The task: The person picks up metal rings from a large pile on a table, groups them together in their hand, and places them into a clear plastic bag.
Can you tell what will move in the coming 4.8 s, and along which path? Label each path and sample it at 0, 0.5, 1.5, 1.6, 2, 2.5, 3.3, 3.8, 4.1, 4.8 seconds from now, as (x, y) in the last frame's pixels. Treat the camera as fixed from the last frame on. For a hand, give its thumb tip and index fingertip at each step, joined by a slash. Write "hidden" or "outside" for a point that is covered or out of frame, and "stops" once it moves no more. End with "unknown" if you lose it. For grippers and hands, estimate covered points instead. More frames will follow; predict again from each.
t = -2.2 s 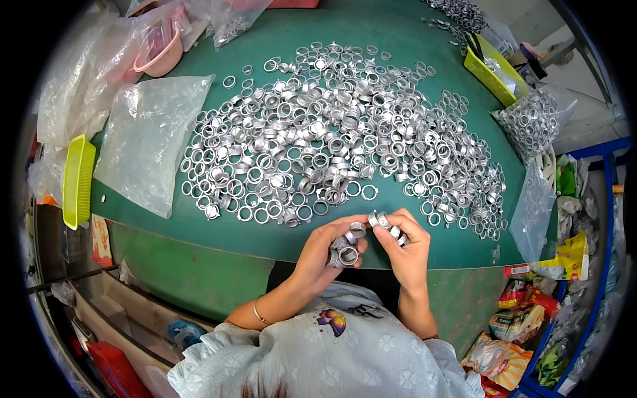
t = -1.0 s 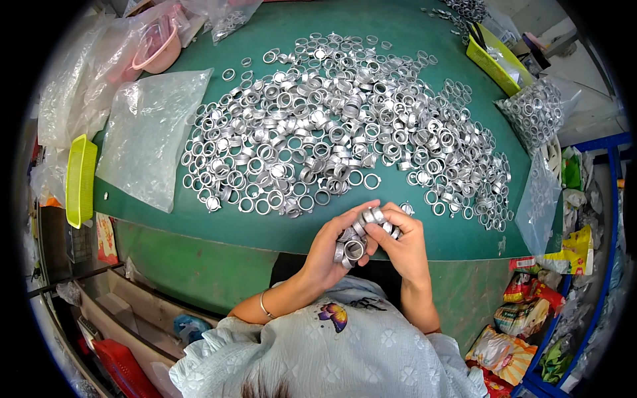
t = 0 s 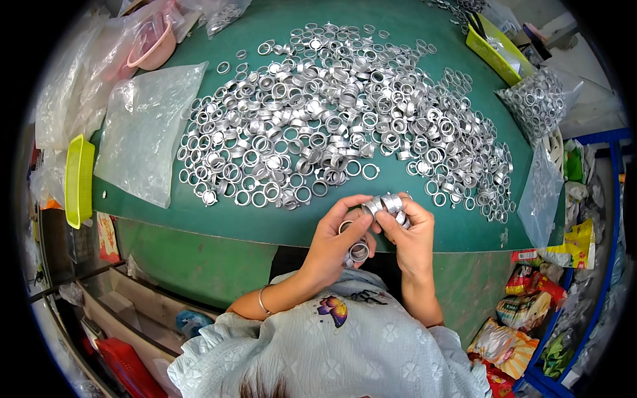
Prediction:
bunch of silver metal rings: (354, 247) (350, 244) (335, 236) (341, 240) (357, 265) (339, 234) (342, 226) (347, 230) (351, 230) (342, 241)
stack of silver metal rings: (389, 207) (395, 207) (402, 220) (409, 220) (393, 245) (426, 229) (413, 211) (396, 235) (411, 236) (402, 215)
left hand: (362, 213)/(374, 205) (353, 203)/(376, 210) (328, 196)/(362, 203) (337, 200)/(369, 210) (372, 229)/(386, 245) (332, 202)/(354, 194) (333, 206)/(359, 189) (335, 204)/(368, 190) (337, 205)/(370, 196) (341, 211)/(361, 214)
right hand: (377, 215)/(377, 209) (390, 212)/(384, 208) (380, 222)/(390, 204) (383, 224)/(395, 203) (377, 251)/(380, 227) (437, 210)/(426, 200) (389, 209)/(394, 201) (373, 235)/(380, 222) (382, 240)/(388, 225) (386, 213)/(392, 200)

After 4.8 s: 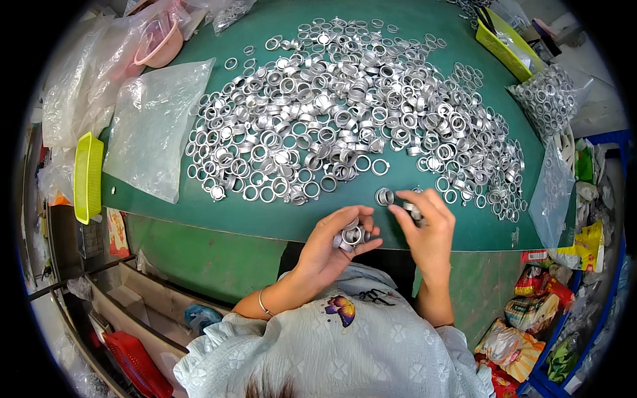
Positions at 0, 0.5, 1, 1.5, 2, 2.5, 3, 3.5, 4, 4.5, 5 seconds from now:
bunch of silver metal rings: (350, 237) (355, 236) (362, 238) (362, 216) (357, 214) (347, 213) (348, 212) (352, 209) stops
stack of silver metal rings: (412, 211) (406, 204) (397, 224) (438, 223) (428, 219) (427, 213) (498, 233) (507, 241) (500, 227) (497, 222) (497, 219)
left hand: (350, 206)/(371, 210) (356, 212)/(371, 195) (368, 216)/(382, 197) (354, 195)/(379, 180) (345, 195)/(370, 171) (336, 188)/(353, 171) (336, 186)/(355, 171) (341, 182)/(362, 171) stops
right hand: (396, 209)/(402, 196) (398, 214)/(396, 207) (384, 228)/(389, 216) (449, 205)/(438, 203) (445, 196)/(438, 190) (450, 200)/(435, 180) (516, 226)/(514, 210) (529, 241)/(524, 216) (521, 232)/(514, 203) (508, 220)/(504, 198) (485, 215)/(509, 201)

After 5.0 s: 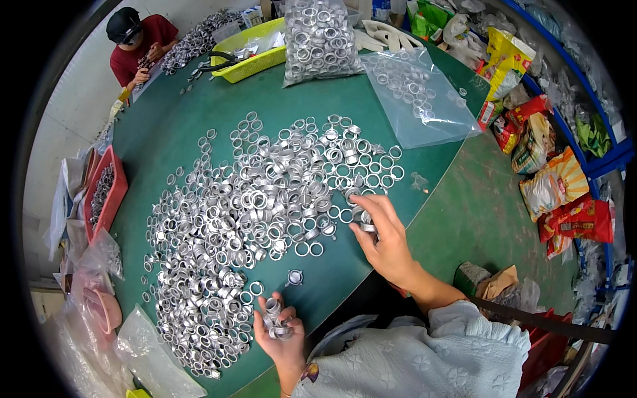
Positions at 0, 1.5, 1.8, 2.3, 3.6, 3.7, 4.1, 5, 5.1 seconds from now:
bunch of silver metal rings: (276, 320) (277, 317) (277, 315) (276, 316) (275, 313) (275, 322) (274, 328) (293, 340) (294, 335)
stack of silver metal rings: (364, 220) (398, 182) outside outside hidden hidden hidden hidden hidden
left hand: (252, 313)/(255, 297) (253, 309)/(257, 294) (255, 309)/(262, 296) (253, 315)/(277, 306) (256, 306)/(260, 294) (257, 313)/(261, 303) (251, 322)/(260, 303) (275, 328)/(285, 310) (275, 325)/(286, 304)
right hand: (354, 228)/(355, 196) (393, 153)/(379, 162) outside outside (246, 222)/(228, 193) (251, 240)/(230, 208) (289, 277)/(257, 259) (287, 253)/(275, 238) (275, 256)/(260, 244)

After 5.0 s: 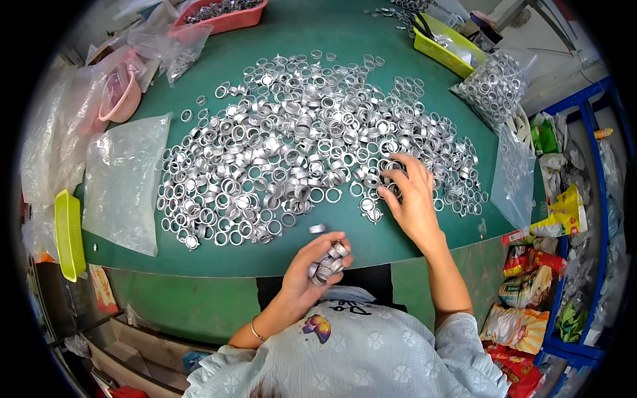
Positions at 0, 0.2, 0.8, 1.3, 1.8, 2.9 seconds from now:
bunch of silver metal rings: (327, 265) (331, 261) (320, 257) (306, 270) (272, 274) (292, 262)
left hand: (323, 241)/(342, 233) (327, 239)/(346, 229) (314, 235)/(335, 225) (301, 247)/(322, 236) (264, 252)/(285, 243) (283, 239)/(305, 232)
right hand: (384, 191)/(389, 173) (371, 185)/(373, 165) (386, 172)/(387, 168) (383, 180)/(380, 177) (364, 174)/(359, 166) (374, 201)/(362, 198)

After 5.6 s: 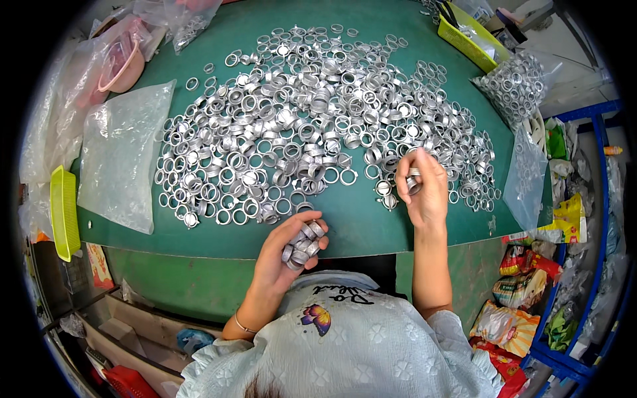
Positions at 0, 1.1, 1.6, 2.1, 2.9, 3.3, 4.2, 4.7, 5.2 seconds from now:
bunch of silver metal rings: hidden (302, 245) (302, 246) (303, 246) (303, 246) (306, 247) (316, 248) (306, 247) (301, 249)
small handful of silver metal rings: (413, 180) hidden (402, 179) (392, 190) (397, 185) (381, 199) (376, 207) (385, 215) (377, 223)
right hand: (417, 152)/(411, 162) (378, 160)/(384, 158) (383, 173)/(379, 174) (372, 186)/(372, 182) (372, 177)/(369, 179) (387, 182)/(378, 193) (360, 200)/(366, 197) (371, 200)/(363, 201) (352, 221)/(352, 211)

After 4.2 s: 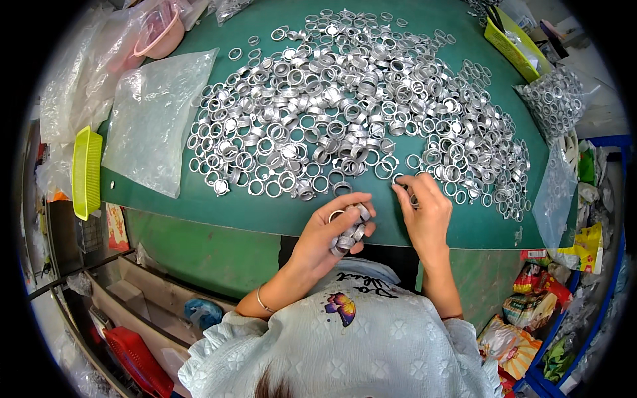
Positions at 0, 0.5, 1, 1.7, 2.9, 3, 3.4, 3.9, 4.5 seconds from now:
bunch of silver metal rings: (349, 230) (339, 228) (333, 230) (316, 235) (320, 237) (318, 238) (319, 238) (318, 237) (332, 243)
small handful of silver metal rings: (413, 198) (422, 207) (412, 214) (401, 211) hidden hidden (438, 177) (420, 200) (443, 222)
left hand: (355, 212)/(367, 196) (357, 229)/(358, 196) (353, 230)/(347, 190) (315, 221)/(328, 202) (318, 217)/(336, 205) (316, 217)/(334, 207) (314, 216)/(334, 207) (314, 215)/(332, 206) (331, 221)/(346, 211)
right hand: (398, 188)/(404, 186) (411, 189)/(402, 189) (388, 208)/(389, 198) (380, 205)/(382, 195) (363, 171)/(369, 151) (374, 179)/(381, 162) (425, 175)/(430, 167) (408, 196)/(412, 193) (419, 220)/(420, 213)

